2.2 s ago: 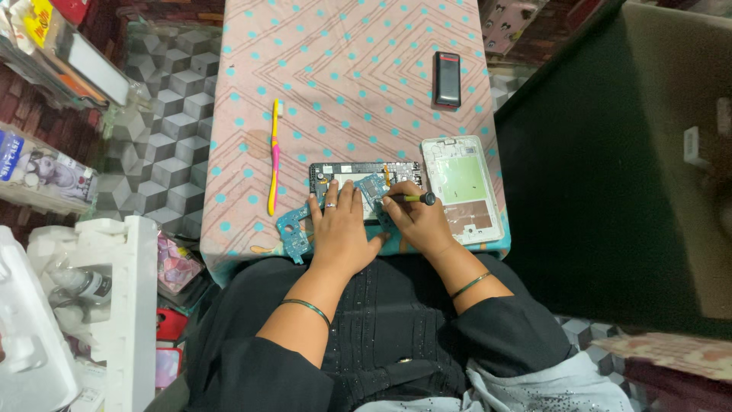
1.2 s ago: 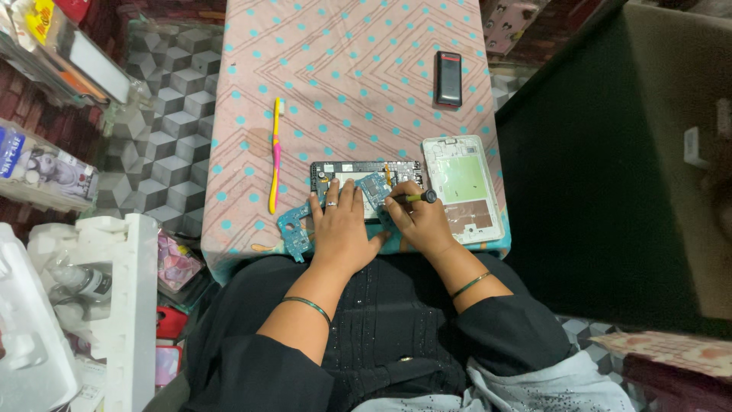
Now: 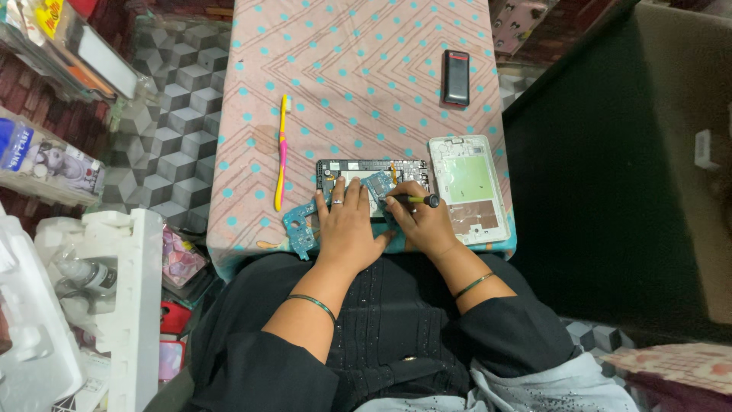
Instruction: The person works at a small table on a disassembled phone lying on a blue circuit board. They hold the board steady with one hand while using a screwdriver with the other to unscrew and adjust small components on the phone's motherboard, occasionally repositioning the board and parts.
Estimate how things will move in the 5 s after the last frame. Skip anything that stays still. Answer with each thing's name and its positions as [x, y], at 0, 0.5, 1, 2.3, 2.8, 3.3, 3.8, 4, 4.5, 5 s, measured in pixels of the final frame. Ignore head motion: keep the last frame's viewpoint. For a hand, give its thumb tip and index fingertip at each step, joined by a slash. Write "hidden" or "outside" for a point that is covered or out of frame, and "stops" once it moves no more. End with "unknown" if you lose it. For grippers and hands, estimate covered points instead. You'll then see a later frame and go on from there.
yellow and black screwdriver: [414, 199] [414, 199] [415, 199] [414, 200] [413, 201] [439, 189] [420, 190] stops
right hand: [391, 203]/[392, 195] [389, 202]/[392, 194] [391, 203]/[393, 194] [391, 204]/[394, 196] [390, 205]/[393, 198] [406, 188]/[409, 182] [394, 191]/[396, 186] stops

